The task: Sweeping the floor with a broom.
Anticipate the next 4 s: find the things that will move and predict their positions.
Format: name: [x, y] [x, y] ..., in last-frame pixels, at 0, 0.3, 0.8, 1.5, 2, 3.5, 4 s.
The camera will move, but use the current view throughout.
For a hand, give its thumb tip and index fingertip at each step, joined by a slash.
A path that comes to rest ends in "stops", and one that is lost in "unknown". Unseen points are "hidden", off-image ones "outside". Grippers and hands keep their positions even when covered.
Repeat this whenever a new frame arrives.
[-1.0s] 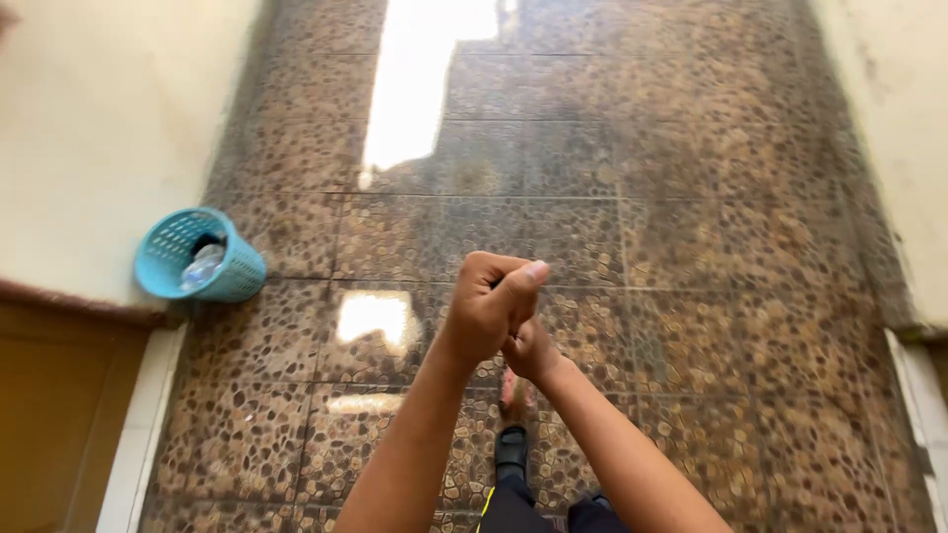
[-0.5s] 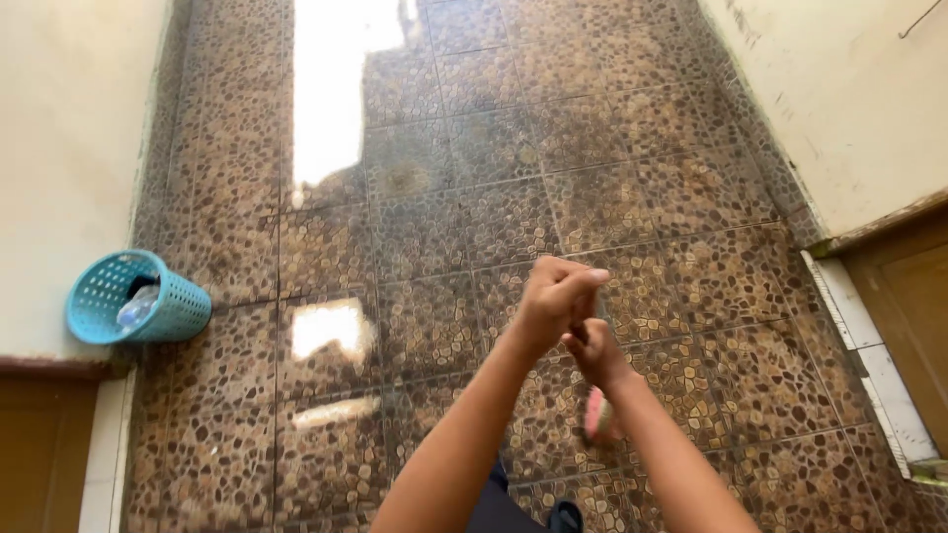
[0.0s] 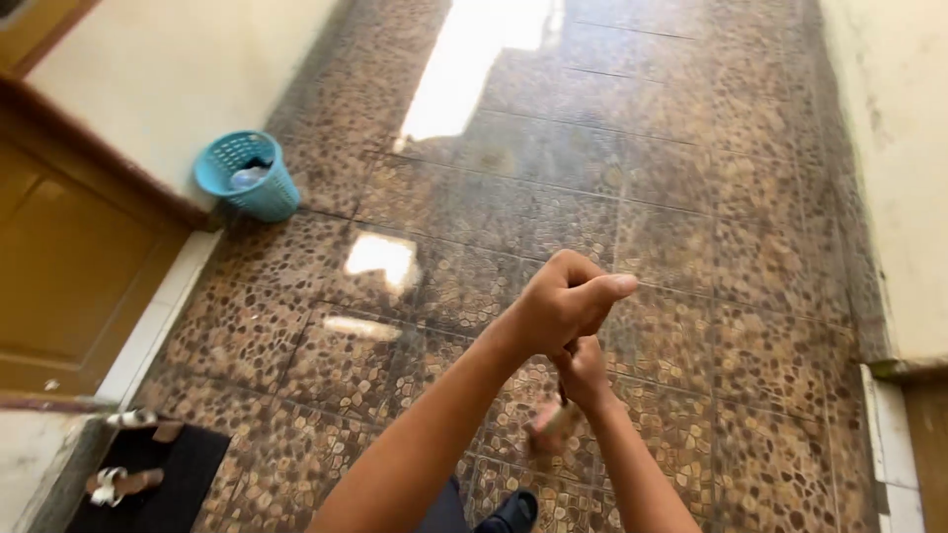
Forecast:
broom with pink bristles: [554, 425] [417, 360] [403, 452] [228, 447] outside outside outside
left hand: [626, 280]/[580, 318] [619, 339]/[562, 374] [413, 366]/[384, 395] outside outside outside outside
right hand: [556, 348]/[551, 350] [484, 331]/[478, 320] [417, 384]/[432, 355] [305, 413]/[321, 416] outside outside outside

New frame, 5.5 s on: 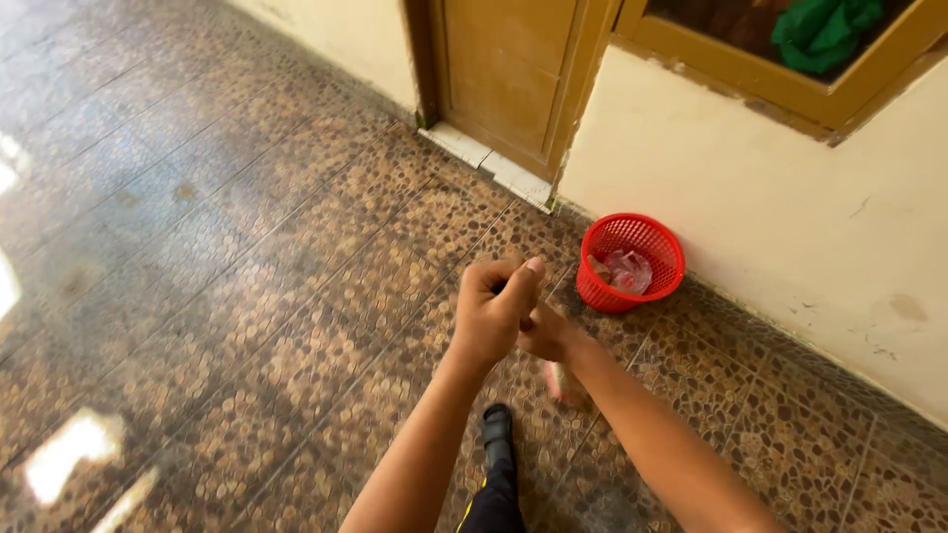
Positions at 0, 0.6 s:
broom with pink bristles: [560, 379] [583, 261]
left hand: [537, 270]/[522, 314] [579, 159]/[567, 190]
right hand: [506, 329]/[501, 320] [550, 245]/[548, 233]

